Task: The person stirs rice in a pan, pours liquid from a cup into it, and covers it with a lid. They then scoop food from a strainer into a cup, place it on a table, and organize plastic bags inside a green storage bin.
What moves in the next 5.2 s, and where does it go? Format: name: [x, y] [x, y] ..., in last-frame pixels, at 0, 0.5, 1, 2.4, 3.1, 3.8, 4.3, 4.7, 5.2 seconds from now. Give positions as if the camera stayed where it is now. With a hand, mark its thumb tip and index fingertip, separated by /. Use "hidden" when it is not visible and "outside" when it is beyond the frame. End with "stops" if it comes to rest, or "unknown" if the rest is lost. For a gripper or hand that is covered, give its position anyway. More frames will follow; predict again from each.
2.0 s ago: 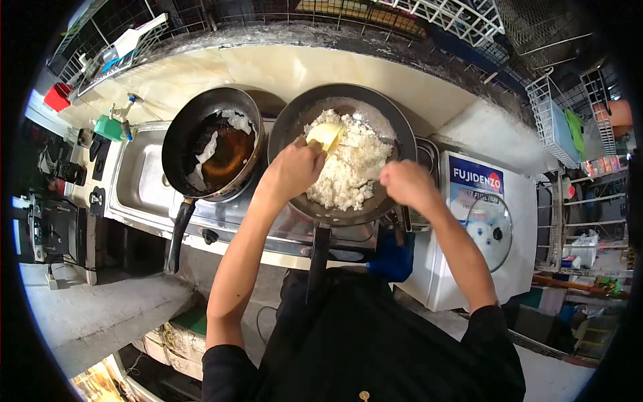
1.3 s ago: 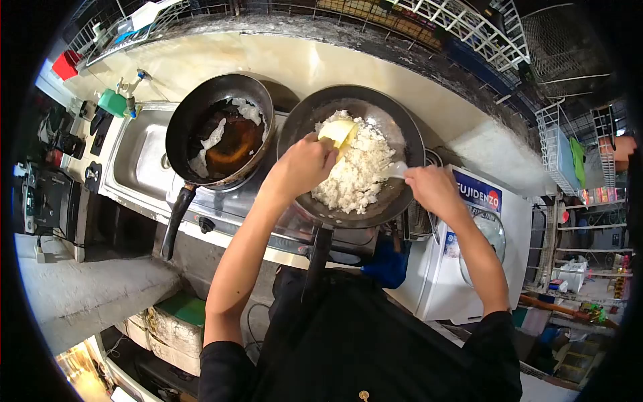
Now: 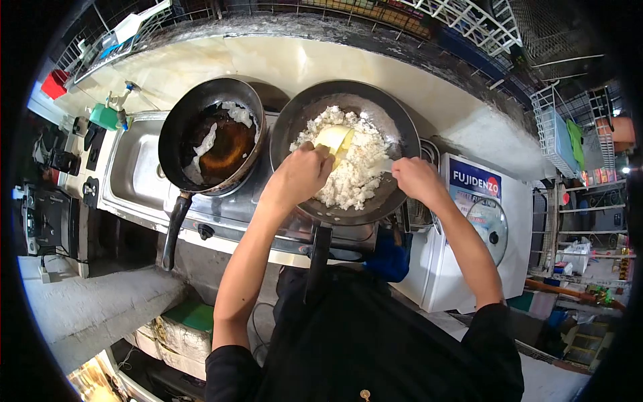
yellow plastic cup: [335, 141] [329, 143] [332, 144] [306, 140] [310, 133] [290, 125] [289, 122] [279, 127] [295, 127]
white plastic rice paddle: [384, 166] [383, 170] [381, 176] [378, 173] [365, 191] [353, 172] [337, 167] [341, 140] [349, 120]
left hand: [330, 159]/[322, 162] [325, 163]/[317, 164] [325, 164]/[318, 165] [300, 157]/[292, 159] [302, 147]/[294, 149] [282, 140]/[275, 141] [281, 140]/[274, 140] [274, 147]/[268, 149] [292, 146]/[283, 150]
right hand: [397, 171]/[398, 174] [395, 175]/[395, 175] [396, 181]/[395, 185] [387, 171]/[386, 174] [376, 199]/[374, 200] [361, 177]/[361, 179] [350, 176]/[345, 176] [353, 146]/[350, 145] [365, 131]/[361, 130]

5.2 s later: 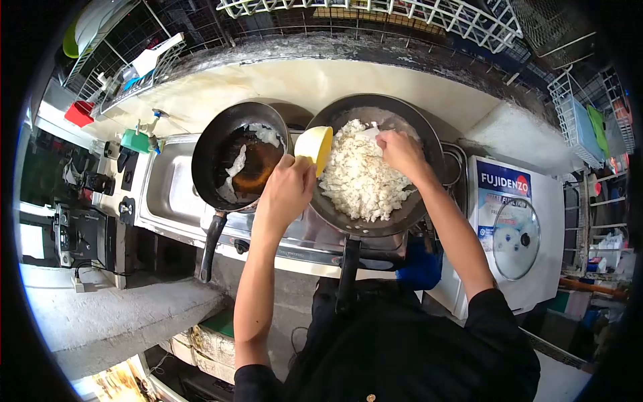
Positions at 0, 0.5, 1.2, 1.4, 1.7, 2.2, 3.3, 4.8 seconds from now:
yellow plastic cup: [314, 148] [336, 128] [291, 169] [278, 216] [265, 261] [299, 269] [304, 273] [299, 262]
white plastic rice paddle: [370, 134] [376, 148] [367, 171] [375, 159] [388, 159] [391, 180] [397, 195] [405, 286]
left hand: [314, 167]/[306, 170] [327, 156]/[320, 150] [283, 202]/[284, 201] [285, 252]/[285, 243] [317, 279]/[292, 270] [347, 272]/[323, 272] [343, 274]/[329, 282] [331, 284]/[310, 276]
right hand: [386, 143]/[382, 143] [386, 153]/[383, 151] [379, 176]/[376, 177] [385, 170]/[383, 170] [403, 163]/[400, 164] [402, 182]/[402, 181] [411, 198]/[410, 191] [410, 315]/[415, 298]

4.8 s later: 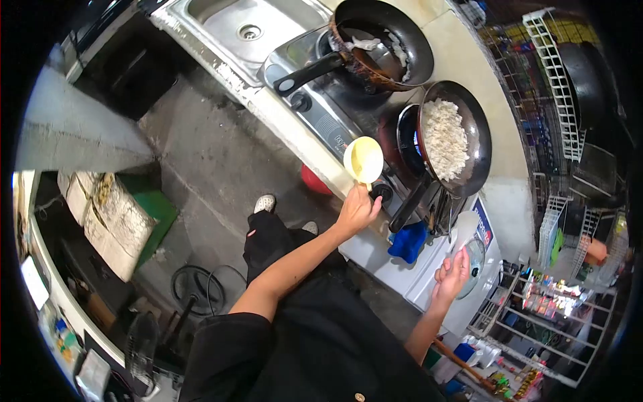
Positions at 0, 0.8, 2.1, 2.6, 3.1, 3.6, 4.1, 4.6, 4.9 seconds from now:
yellow plastic cup: [364, 160] [357, 180] [352, 183] [354, 182] [487, 123] [464, 132] [465, 113] [458, 140] [450, 146]
white plastic rice paddle: [465, 229] [481, 229] [474, 239] [474, 237] [492, 174] [480, 146] [487, 154] [466, 153] [462, 170]
left hand: [378, 199]/[365, 179] [388, 203]/[374, 197] [386, 199]/[372, 199] [382, 202]/[370, 202] [476, 135]/[469, 129] [452, 135]/[447, 130] [456, 115]/[451, 112] [447, 137]/[443, 129] [441, 139]/[438, 136]
right hand: [461, 254]/[461, 244] [480, 253]/[479, 243] [475, 262]/[474, 252] [474, 262]/[475, 252] [501, 188]/[498, 190] [482, 153]/[479, 155] [491, 163]/[486, 164] [470, 159]/[468, 162] [469, 171]/[467, 175]

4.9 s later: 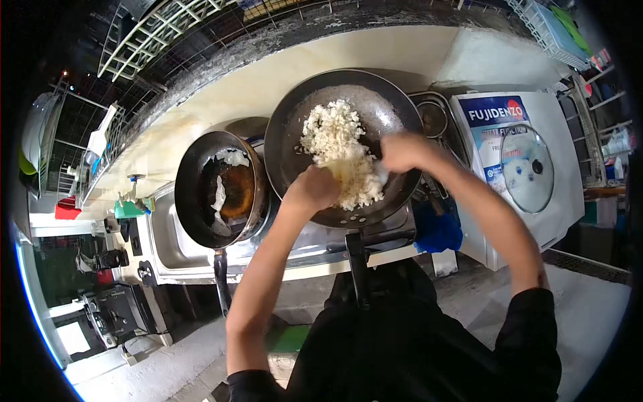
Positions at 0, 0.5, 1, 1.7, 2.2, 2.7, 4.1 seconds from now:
yellow plastic cup: [342, 173] [342, 183] [314, 133] [322, 151] [332, 191] [329, 132] [277, 177]
white plastic rice paddle: [380, 172] [369, 145] [356, 116] [371, 135] [383, 166] hidden [356, 190]
left hand: [324, 189]/[320, 191] [342, 177]/[341, 187] [311, 152]/[306, 152] [323, 174]/[318, 175] [328, 195]/[326, 197] [331, 163]/[325, 163] [280, 208]/[289, 215]
right hand: [386, 161]/[394, 161] [363, 161]/[372, 157] [376, 123]/[377, 123] [387, 142]/[395, 142] [393, 159]/[399, 157] [362, 141]/[362, 141] [376, 187]/[377, 187]

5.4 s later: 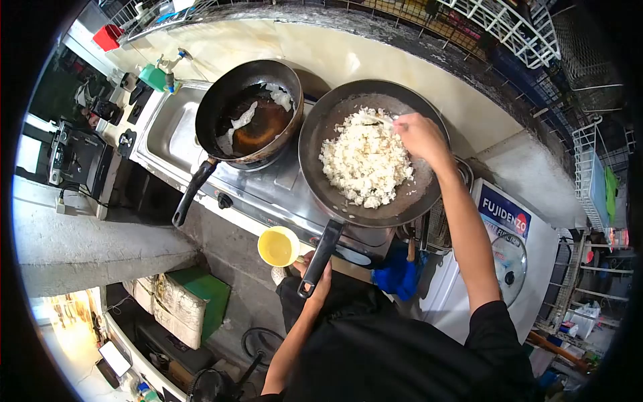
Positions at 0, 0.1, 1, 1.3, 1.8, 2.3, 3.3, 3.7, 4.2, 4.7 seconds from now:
yellow plastic cup: [278, 246] [280, 246] [335, 116] [367, 139] [358, 170] [384, 127] [348, 180] [374, 137] [386, 132] [340, 156]
white plastic rice paddle: [384, 120] [393, 122] [424, 153] [405, 152] [392, 195] [390, 193] [386, 191] [398, 150] [406, 164] [415, 180]
left hand: [325, 262]/[318, 255] [327, 264]/[320, 255] [331, 135]/[321, 137] [353, 152]/[350, 152] [337, 170]/[336, 168] [373, 137]/[363, 137] [335, 175]/[330, 173] [358, 143]/[356, 142] [372, 143]/[363, 143] [326, 166]/[321, 165]
right hand: [398, 125]/[395, 124] [407, 131]/[404, 128] [430, 155]/[433, 157] [416, 160]/[420, 170] [406, 197]/[408, 199] [397, 150]/[396, 152] [402, 199]/[399, 200] [408, 164]/[409, 167] [404, 157]/[403, 161] [425, 177]/[429, 184]

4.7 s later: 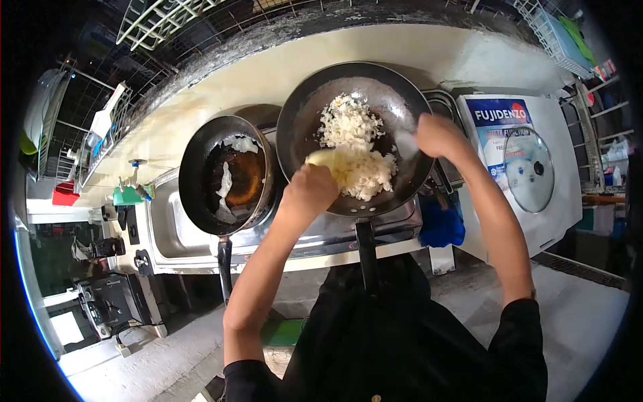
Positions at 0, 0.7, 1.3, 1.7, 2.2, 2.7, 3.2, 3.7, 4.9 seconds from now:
yellow plastic cup: [327, 164] [341, 154] [349, 116] [349, 139] [343, 166] [352, 184] [357, 131] [340, 122] [330, 169]
white plastic rice paddle: [406, 144] [394, 143] [384, 150] [378, 154] [404, 152] [393, 173] [390, 143] [386, 114] [411, 160]
left hand: [321, 181]/[316, 182] [328, 162]/[324, 168] [348, 135]/[342, 139] [347, 163]/[341, 166] [329, 177]/[322, 174] [353, 167]/[343, 181] [347, 145]/[343, 146] [331, 141]/[325, 145] [327, 180]/[318, 177]
right hand: [413, 137]/[420, 139] [416, 132]/[418, 134] [379, 130]/[380, 131] [383, 143]/[387, 149] [417, 142]/[422, 147] [403, 160]/[408, 164] [380, 134]/[381, 132] [401, 118]/[406, 123] [420, 150]/[425, 153]

